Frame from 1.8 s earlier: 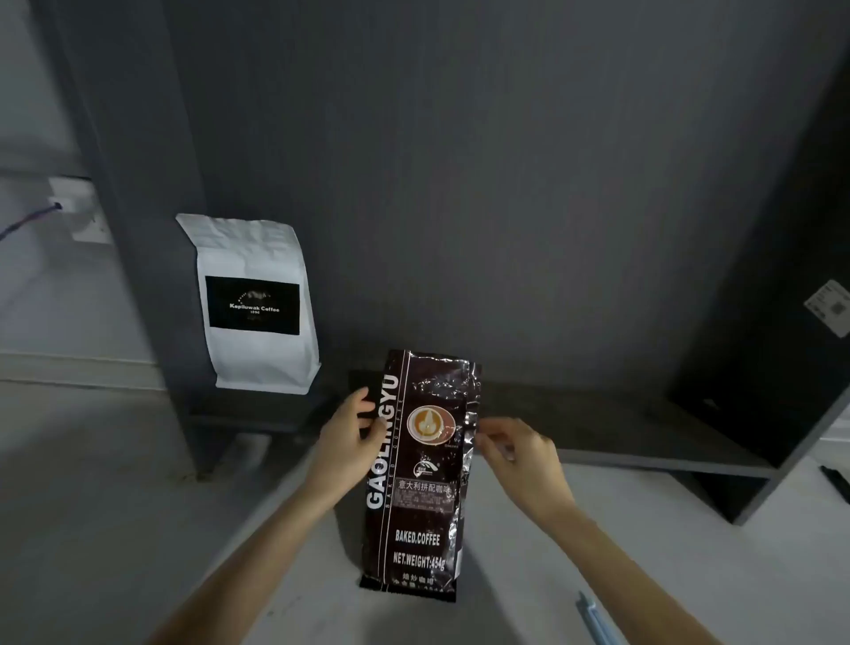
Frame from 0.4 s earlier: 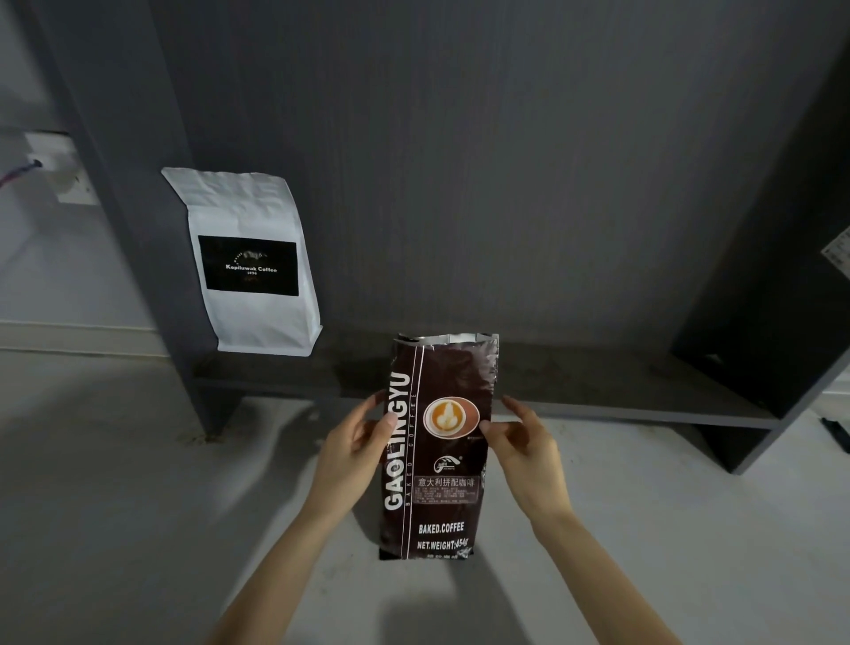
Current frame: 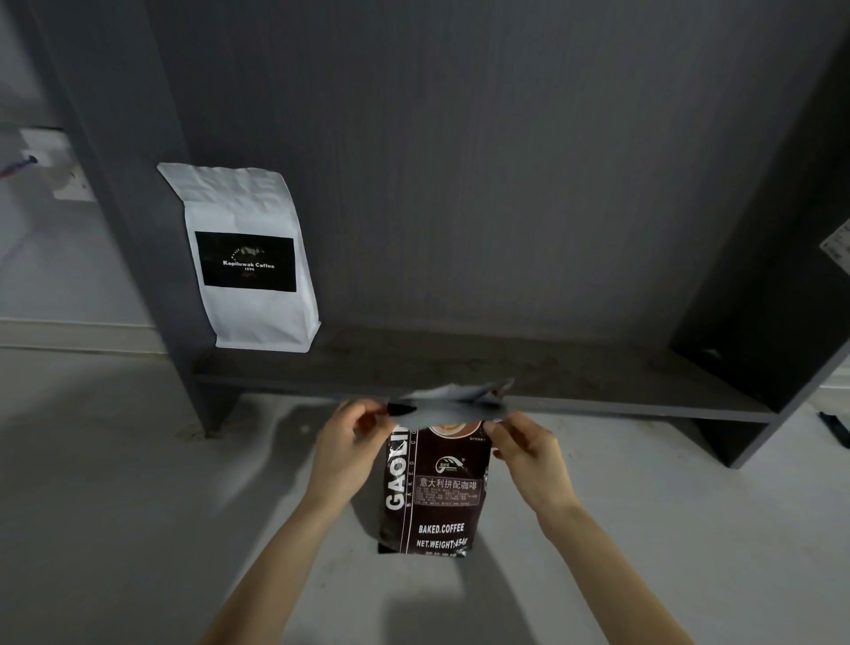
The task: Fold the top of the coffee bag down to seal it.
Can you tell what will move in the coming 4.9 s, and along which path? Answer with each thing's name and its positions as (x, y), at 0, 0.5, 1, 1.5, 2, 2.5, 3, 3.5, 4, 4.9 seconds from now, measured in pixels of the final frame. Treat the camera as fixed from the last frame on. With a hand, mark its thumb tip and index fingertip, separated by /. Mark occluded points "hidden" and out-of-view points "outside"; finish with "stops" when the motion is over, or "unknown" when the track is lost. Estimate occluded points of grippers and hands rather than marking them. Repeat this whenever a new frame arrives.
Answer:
dark brown coffee bag: (436, 479) (435, 470) (437, 483) (437, 488) (433, 488) (436, 492) (438, 497) (440, 493) (435, 481) (430, 458)
left hand: (394, 419)/(393, 415) (406, 414)/(394, 423) (387, 419)/(401, 401) (391, 407)/(419, 408) (396, 420)/(412, 415) (411, 450)/(418, 442) (407, 447)/(407, 435) (409, 451)/(415, 442) (407, 440)/(417, 448) (405, 409)/(390, 391)
right hand: (486, 422)/(480, 420) (477, 416)/(476, 404) (485, 419)/(478, 402) (508, 426)/(479, 423) (474, 435)/(475, 419) (480, 446)/(475, 442) (475, 454)/(469, 459) (480, 459)/(474, 454) (470, 448)/(462, 453) (465, 414)/(464, 410)

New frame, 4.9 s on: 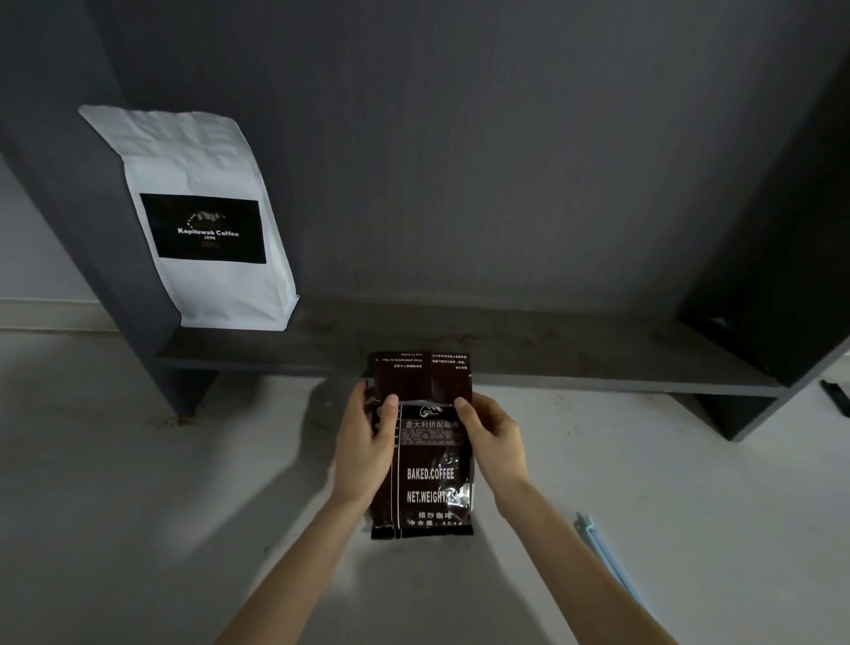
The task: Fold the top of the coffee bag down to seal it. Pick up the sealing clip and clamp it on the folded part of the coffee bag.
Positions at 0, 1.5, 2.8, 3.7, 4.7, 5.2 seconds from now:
dark brown coffee bag: (421, 446) (427, 462) (427, 462) (427, 462) (421, 450) (427, 452)
light blue sealing clip: (616, 572) (613, 577) (488, 520) (450, 462) (506, 346) (522, 365)
left hand: (393, 394)/(376, 374) (564, 545)/(586, 516) (454, 424)/(462, 403) (396, 397)/(411, 388) (399, 354)/(396, 362) (400, 389)/(399, 360)
right hand: (458, 398)/(457, 392) (602, 569)/(592, 546) (458, 451)/(455, 436) (461, 465)/(471, 472) (554, 366)/(545, 373) (566, 381)/(559, 391)

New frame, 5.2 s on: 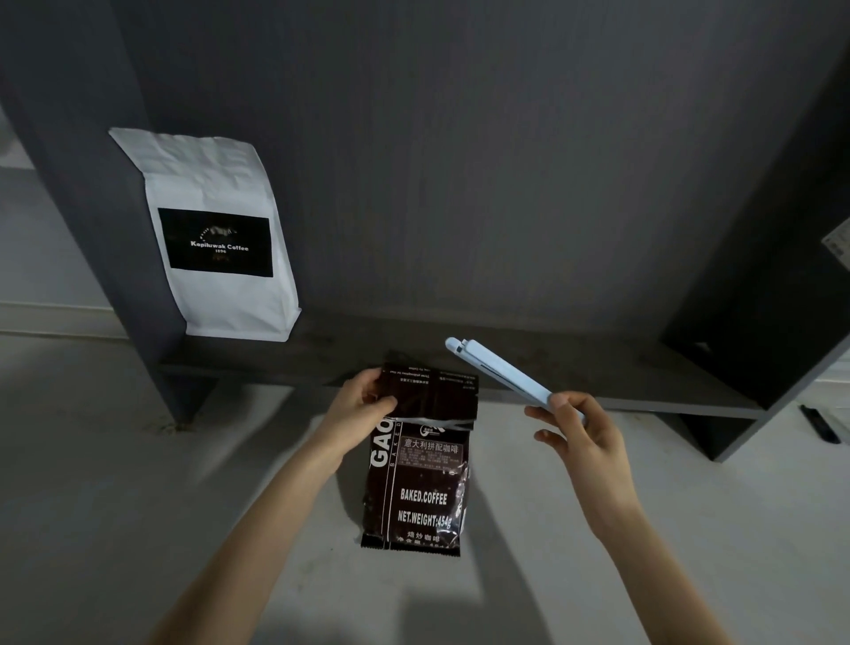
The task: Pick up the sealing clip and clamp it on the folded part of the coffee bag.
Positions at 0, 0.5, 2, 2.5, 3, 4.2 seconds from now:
dark brown coffee bag: (420, 463) (426, 478) (427, 491) stops
light blue sealing clip: (511, 376) (492, 412) (435, 429) (433, 429) stops
left hand: (396, 399)/(396, 372) (399, 429)/(400, 406) (398, 445)/(395, 415) (396, 445)/(397, 414) (385, 427)/(397, 412) (381, 427)/(393, 416)
right hand: (554, 395)/(547, 404) (525, 423)/(520, 428) (468, 433)/(479, 427) (464, 432)/(475, 426) (466, 435)/(475, 432) (478, 444)/(473, 434)

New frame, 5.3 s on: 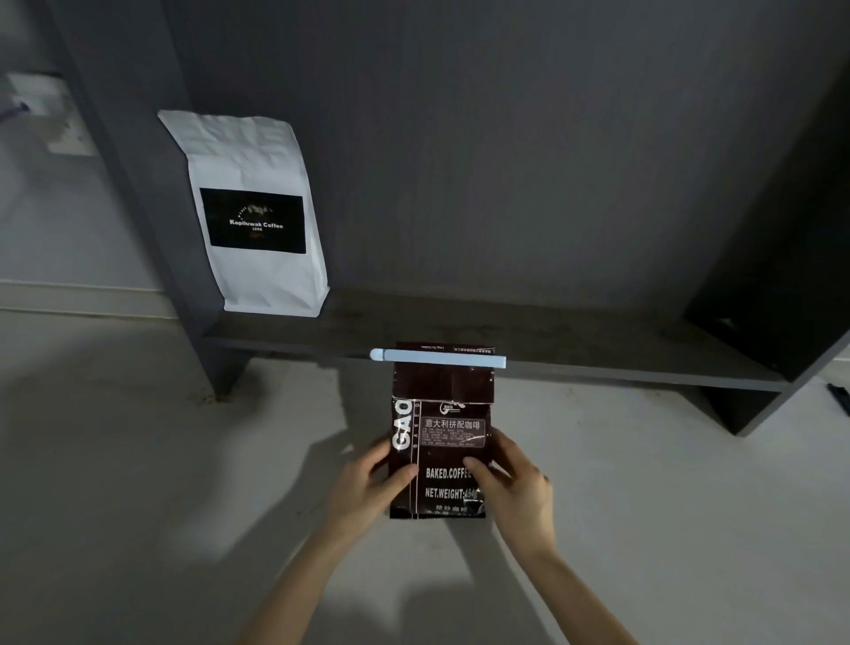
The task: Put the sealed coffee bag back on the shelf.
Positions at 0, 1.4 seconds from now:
dark brown coffee bag: (441, 434) (381, 258)
light blue sealing clip: (440, 358) (376, 196)
left hand: (427, 469)/(422, 441) (354, 292)/(335, 270)
right hand: (466, 460)/(480, 423) (400, 296)/(416, 260)

